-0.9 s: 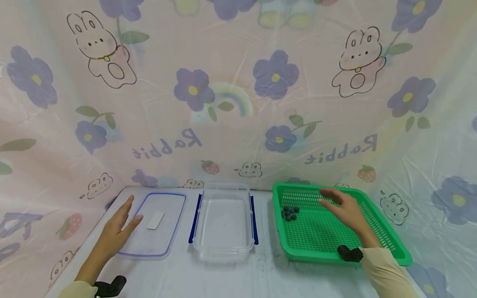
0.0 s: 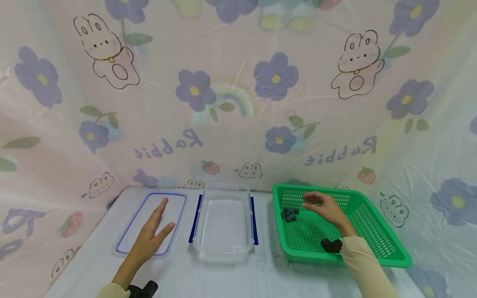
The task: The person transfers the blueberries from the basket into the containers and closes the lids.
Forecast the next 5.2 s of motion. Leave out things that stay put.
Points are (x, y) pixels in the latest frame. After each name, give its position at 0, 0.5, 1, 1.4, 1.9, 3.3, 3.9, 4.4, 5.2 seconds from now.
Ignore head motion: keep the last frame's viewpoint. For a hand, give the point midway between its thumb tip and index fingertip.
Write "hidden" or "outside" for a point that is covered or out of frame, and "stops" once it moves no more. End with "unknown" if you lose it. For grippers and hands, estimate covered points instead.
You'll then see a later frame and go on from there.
blueberry: (294, 218) (294, 218) (294, 218) (294, 218) (294, 218) (292, 216) (291, 212) (292, 207) (290, 198)
left hand: (170, 213) (184, 217) (195, 221) (200, 224) (201, 225) (205, 227) (205, 227) (208, 225) (209, 227)
right hand: (307, 203) (304, 208) (299, 211) (298, 213) (297, 218) (297, 220) (294, 214) (295, 207) (293, 198)

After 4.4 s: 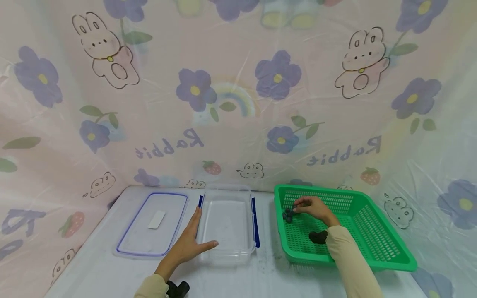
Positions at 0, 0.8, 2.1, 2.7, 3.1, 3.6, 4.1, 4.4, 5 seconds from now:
blueberry: (294, 209) (292, 199) (244, 185) (224, 190) (219, 195) (219, 199) (216, 202) (215, 210) (215, 216)
right hand: (297, 208) (295, 199) (248, 186) (226, 192) (222, 196) (221, 201) (218, 204) (218, 212) (218, 219)

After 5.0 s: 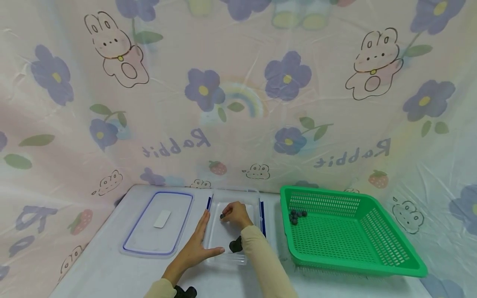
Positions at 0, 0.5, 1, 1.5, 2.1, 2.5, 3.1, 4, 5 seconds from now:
right hand: (224, 219) (224, 212) (225, 200) (231, 191) (260, 186) (288, 185) (299, 198) (300, 216) (299, 224)

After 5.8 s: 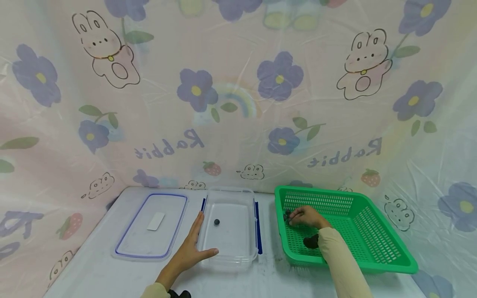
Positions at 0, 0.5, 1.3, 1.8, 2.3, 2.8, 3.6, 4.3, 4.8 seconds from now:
blueberry: (289, 220) (288, 215) (291, 203) (290, 197) (282, 192) (254, 195) (227, 193) (220, 197) (219, 204)
right hand: (293, 223) (292, 216) (294, 204) (294, 198) (285, 193) (258, 196) (229, 195) (222, 198) (221, 206)

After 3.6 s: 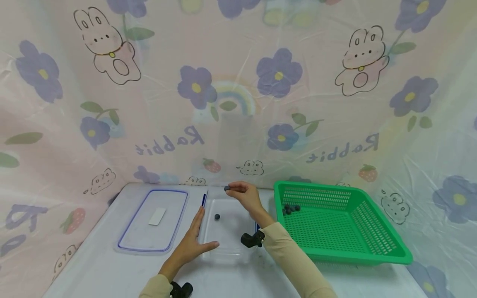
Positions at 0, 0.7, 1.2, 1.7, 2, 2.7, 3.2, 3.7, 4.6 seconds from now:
blueberry: (227, 189) (221, 192) (219, 199) (221, 205) (222, 209) (212, 207) stops
right hand: (229, 190) (223, 194) (222, 201) (223, 208) (224, 211) (226, 212) (222, 206) (222, 199) (233, 189)

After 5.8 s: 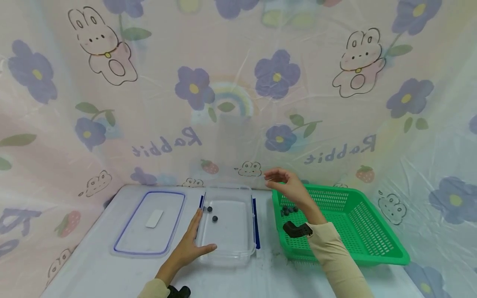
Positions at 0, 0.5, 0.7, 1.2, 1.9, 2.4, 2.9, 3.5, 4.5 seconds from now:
right hand: (267, 180) (284, 177) (289, 178) (291, 187) (287, 199) (292, 205) (300, 208) stops

